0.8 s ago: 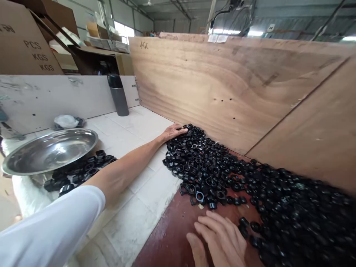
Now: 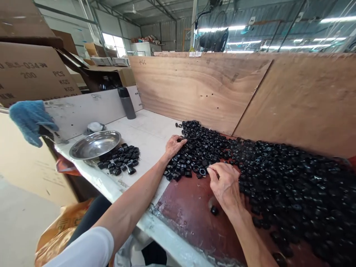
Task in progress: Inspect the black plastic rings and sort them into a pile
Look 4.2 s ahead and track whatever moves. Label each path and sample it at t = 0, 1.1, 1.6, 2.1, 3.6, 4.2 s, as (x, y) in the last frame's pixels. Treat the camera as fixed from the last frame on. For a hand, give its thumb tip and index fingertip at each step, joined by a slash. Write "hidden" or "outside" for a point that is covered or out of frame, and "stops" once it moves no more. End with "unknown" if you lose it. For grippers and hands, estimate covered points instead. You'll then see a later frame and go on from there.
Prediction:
black plastic ring: hidden hidden hidden hidden (184, 183) (192, 185)
left hand: (186, 140)/(184, 140) (181, 203)/(183, 163) (188, 202)/(181, 160) (191, 206)/(187, 173) (185, 191)/(185, 180) (195, 191)/(194, 182)
right hand: (211, 168)/(209, 170) (233, 217)/(269, 198) (225, 183)/(237, 178) (211, 177)/(214, 175) (198, 188)/(198, 183) (199, 189)/(196, 186)

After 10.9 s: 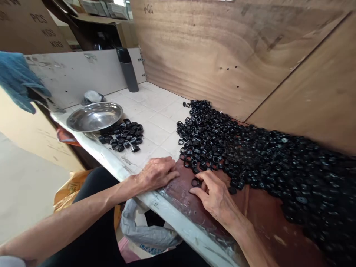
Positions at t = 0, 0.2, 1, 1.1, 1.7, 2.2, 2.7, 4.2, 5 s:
black plastic ring: hidden hidden (197, 173) (196, 175) (203, 173) (204, 172) (205, 172) (204, 169) (203, 170)
left hand: (176, 167)/(169, 170) (171, 154)/(164, 157) (194, 179)/(198, 171) (195, 179)/(200, 170) (201, 179)/(203, 170) (202, 178)/(203, 171) (204, 178)/(205, 171) (202, 174)/(203, 170) (203, 173)/(202, 169)
right hand: (196, 184)/(198, 181) (228, 183)/(242, 189) (208, 178)/(204, 174) (208, 177)/(202, 172) (205, 175)/(206, 172) (207, 175)/(206, 171) (208, 176)/(208, 173) (207, 179)/(207, 178) (207, 177)/(206, 177)

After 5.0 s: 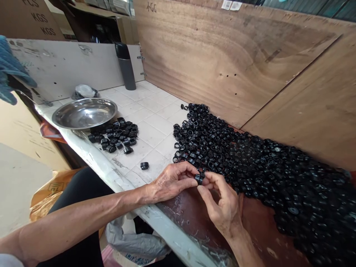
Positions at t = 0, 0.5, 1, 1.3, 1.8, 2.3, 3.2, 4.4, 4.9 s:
black plastic ring: (200, 178) (202, 180) (202, 181) (202, 189) (170, 206) stops
left hand: (200, 182)/(198, 177) (199, 183)/(198, 178) (199, 185)/(198, 179) (194, 190)/(200, 190) (194, 181)/(197, 177) (191, 186)/(198, 178) (201, 187)/(198, 175) (202, 187)/(201, 178) (201, 187)/(200, 179)
right hand: (203, 185)/(202, 185) (203, 185)/(201, 183) (202, 183)/(201, 185) (200, 182)/(198, 192) (218, 183)/(217, 179) (206, 188)/(202, 186) (207, 184)/(205, 181) (205, 183)/(206, 176) (205, 185)/(203, 181)

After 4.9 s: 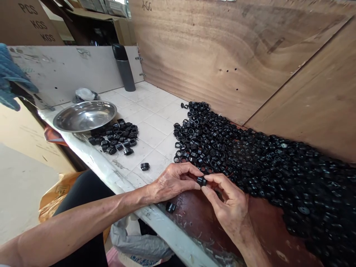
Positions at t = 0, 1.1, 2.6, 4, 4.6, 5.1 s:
right hand: (207, 185)/(205, 180) (206, 182)/(209, 173) (209, 181)/(207, 193) (206, 184)/(206, 179) (208, 185)/(203, 176) (206, 186)/(208, 195)

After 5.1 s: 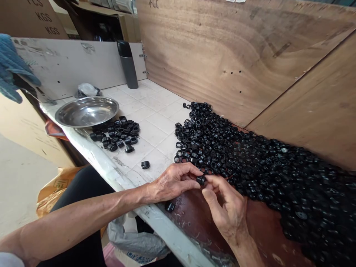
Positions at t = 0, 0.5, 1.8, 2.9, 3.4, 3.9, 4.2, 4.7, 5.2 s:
black plastic ring: (201, 180) (200, 184) hidden (180, 208) stops
left hand: (201, 186)/(202, 178) (198, 189)/(206, 184) (195, 195)/(201, 194) (205, 182)/(204, 183) (199, 186)/(207, 178) (203, 184)/(206, 173) (206, 184)/(211, 178) (208, 186)/(212, 180) (207, 182)/(208, 176)
right hand: (207, 188)/(208, 196) (204, 180)/(203, 196) (205, 184)/(207, 195) (214, 191)/(211, 188) (212, 183)/(212, 179) (213, 182)/(211, 177) (212, 182)/(213, 173) (217, 181)/(213, 192) (217, 184)/(215, 198)

